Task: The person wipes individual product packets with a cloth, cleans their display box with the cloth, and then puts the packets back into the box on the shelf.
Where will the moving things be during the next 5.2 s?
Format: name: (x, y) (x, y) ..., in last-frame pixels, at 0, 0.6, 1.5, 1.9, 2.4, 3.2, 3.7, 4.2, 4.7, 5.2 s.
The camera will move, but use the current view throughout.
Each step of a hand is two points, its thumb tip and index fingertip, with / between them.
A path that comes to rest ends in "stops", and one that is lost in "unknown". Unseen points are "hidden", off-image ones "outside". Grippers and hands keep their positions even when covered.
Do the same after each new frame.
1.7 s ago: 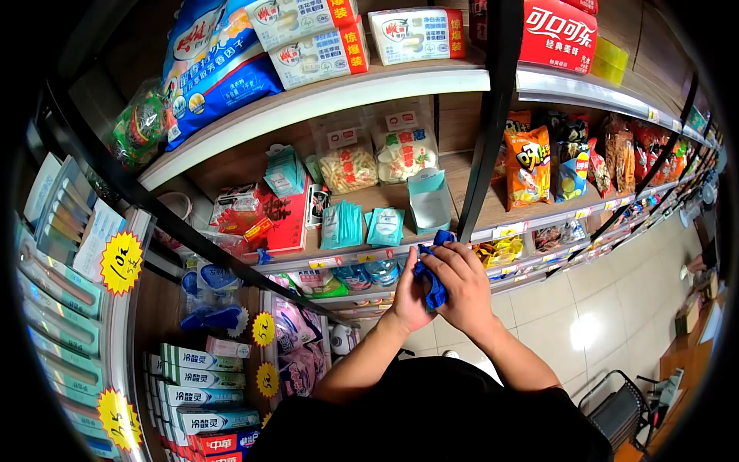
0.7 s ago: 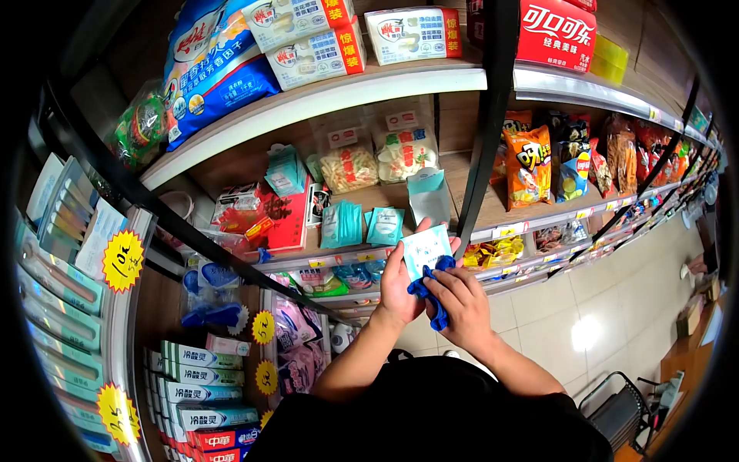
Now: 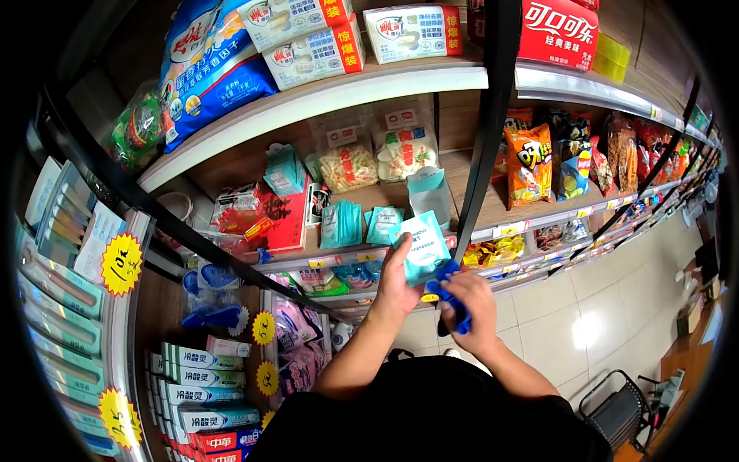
blue cloth: (451, 300) (448, 287) (420, 288) (436, 262) (438, 253) (426, 286) (429, 261) (451, 287) (466, 281) (479, 275)
teal display box: (428, 193) (428, 193) (428, 193) (428, 193) (428, 193) (428, 193) (428, 193) (428, 193) (438, 198) (439, 213)
teal sachet packet: (424, 245) (443, 251) (429, 245) (431, 237) (428, 236) (421, 238) (424, 237) (383, 210) (377, 221) (377, 221)
left hand: (408, 236)/(428, 225) (433, 252)/(442, 241) (397, 246)/(437, 243) (406, 238)/(433, 231) (407, 239)/(433, 231) (397, 232)/(426, 226) (405, 239)/(432, 233) (397, 211)/(388, 200) (418, 215)/(410, 220) (406, 231)/(409, 221)
right hand: (441, 306)/(439, 285) (444, 294)/(444, 275) (427, 306)/(414, 283) (441, 276)/(432, 249) (439, 266)/(435, 244) (435, 303)/(416, 292) (436, 278)/(421, 255) (443, 286)/(439, 271) (468, 274)/(464, 261) (498, 262)/(471, 254)

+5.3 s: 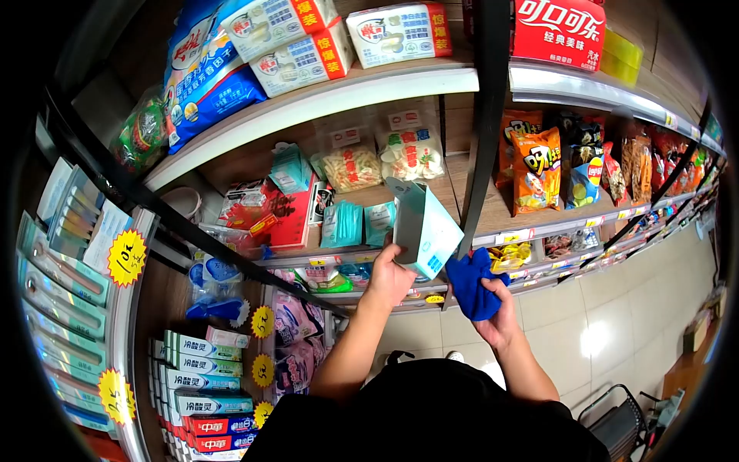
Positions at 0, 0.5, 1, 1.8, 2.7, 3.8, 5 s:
blue cloth: (475, 284) (432, 244) (430, 258) (484, 286) (454, 308) (428, 304) (449, 269)
teal display box: (425, 229) (401, 243) (406, 257) (411, 262) (403, 268) (413, 273) (414, 307)
left hand: (399, 242)/(406, 226) (397, 261)/(409, 237) (401, 272)/(409, 243) (395, 281)/(413, 246) (405, 278)/(411, 249) (417, 291)/(398, 252) (423, 289)/(419, 273)
right hand: (487, 279)/(467, 264) (433, 267)/(426, 231) (432, 281)/(428, 249) (470, 292)/(484, 269) (445, 317)/(451, 287) (422, 319)/(425, 292) (438, 277)/(445, 254)

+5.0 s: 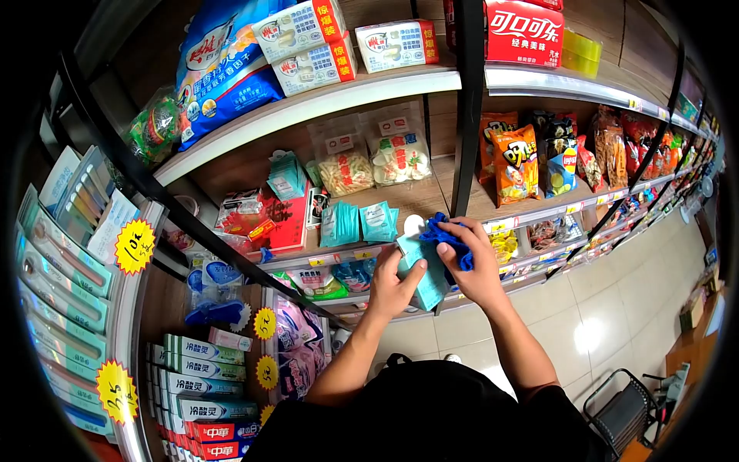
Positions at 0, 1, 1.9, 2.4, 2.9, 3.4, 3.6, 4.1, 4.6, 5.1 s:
blue cloth: (448, 239) (430, 263) (479, 263) (462, 252) (447, 234) (463, 240) (465, 265) (472, 279) (455, 284) (453, 285)
teal display box: (423, 268) (413, 246) (408, 244) (410, 243) (408, 250) (403, 246) (405, 255) (430, 277) (440, 238) (440, 233)
left hand: (425, 265)/(420, 253) (422, 279)/(421, 250) (399, 264)/(391, 230) (391, 246)/(408, 227) (386, 250)/(407, 230) (368, 250)/(387, 224) (387, 275)/(390, 239) (398, 300)/(414, 289) (423, 271)/(409, 222) (435, 258)/(436, 218)
right hand: (439, 247)/(443, 227) (426, 277)/(426, 251) (471, 261)/(476, 244) (452, 262)/(461, 240) (441, 246)/(447, 220) (455, 240)/(461, 224) (461, 239)/(452, 238) (493, 242)/(452, 245) (478, 250)/(449, 250) (461, 266)/(447, 271)

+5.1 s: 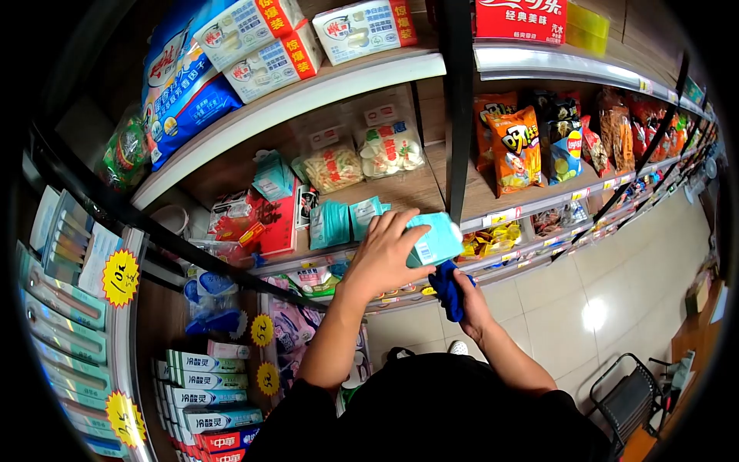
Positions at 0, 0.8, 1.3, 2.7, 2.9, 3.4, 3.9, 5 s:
blue cloth: (449, 289) (448, 286) (464, 252) (413, 280) (425, 287) (465, 258) (502, 214) (481, 196)
teal display box: (431, 239) (429, 224) (388, 219) (395, 239) (405, 249) (391, 229) (387, 227) (399, 207)
left hand: (427, 266)/(426, 223) (426, 248)/(421, 219) (352, 219)/(380, 203) (361, 222)/(390, 213) (382, 226)/(407, 220) (352, 219)/(380, 204) (358, 234)/(381, 216) (375, 211)/(396, 200)
right hand: (457, 269)/(443, 273) (455, 268)/(447, 271) (455, 262)/(461, 228) (404, 288)/(414, 273) (413, 294)/(426, 283) (478, 248)/(445, 239) (501, 212)/(497, 201) (417, 244)/(428, 218)

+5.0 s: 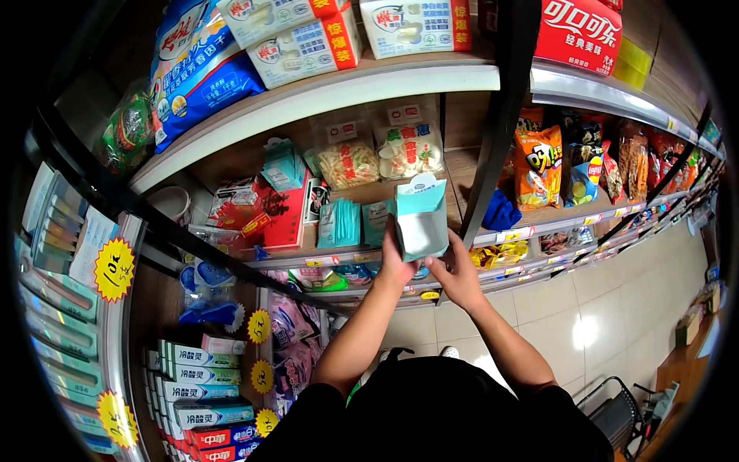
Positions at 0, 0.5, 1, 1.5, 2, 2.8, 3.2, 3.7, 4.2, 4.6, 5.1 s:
teal display box: (421, 218) (430, 205) (436, 202) stops
teal sachet packet: (376, 218) (376, 218) (376, 218) (376, 218) (373, 217) (389, 209) (431, 187) stops
left hand: (392, 217)/(415, 208) (419, 212)/(416, 207) (424, 221)/(413, 207) (389, 242)/(386, 227) (381, 254)/(382, 246) (377, 223)/(366, 212) (416, 194)/(414, 195) (422, 196)/(416, 193) (429, 192)/(423, 183) (423, 189)/(405, 171) (428, 188)/(418, 175)
right hand: (433, 257)/(446, 231) (440, 239)/(457, 220) (447, 238)/(457, 227) (406, 246)/(408, 233) (392, 230)/(401, 223) (407, 224)/(409, 219) (435, 215)/(453, 192) (428, 213)/(440, 194) (430, 211)/(439, 196) (430, 222)/(430, 215) (434, 219)/(431, 210)

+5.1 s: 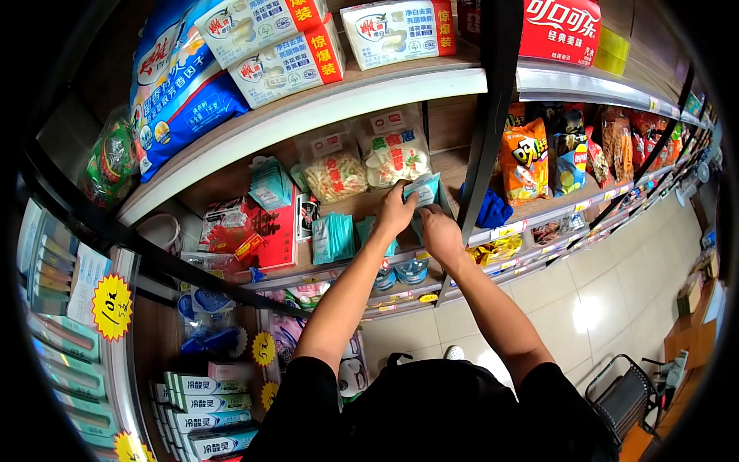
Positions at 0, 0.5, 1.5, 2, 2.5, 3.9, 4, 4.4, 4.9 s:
teal sachet packet: (366, 230) (380, 228) (395, 230) (424, 210) (438, 198) (424, 193) stops
left hand: (419, 193)/(407, 181) (394, 243)/(386, 225) (401, 264)/(398, 258) (413, 198)/(409, 192) (429, 187)/(428, 182) (414, 198)/(400, 185) (409, 196)/(396, 187) (415, 199)/(405, 192) (418, 199)/(404, 191)
right hand: (427, 223)/(423, 215) (424, 261)/(424, 249) (408, 238)/(404, 237) (437, 232)/(451, 210) (433, 241)/(434, 227) (427, 224)/(427, 214) (425, 224)/(425, 212) (424, 227)/(426, 217) (422, 228)/(427, 224)

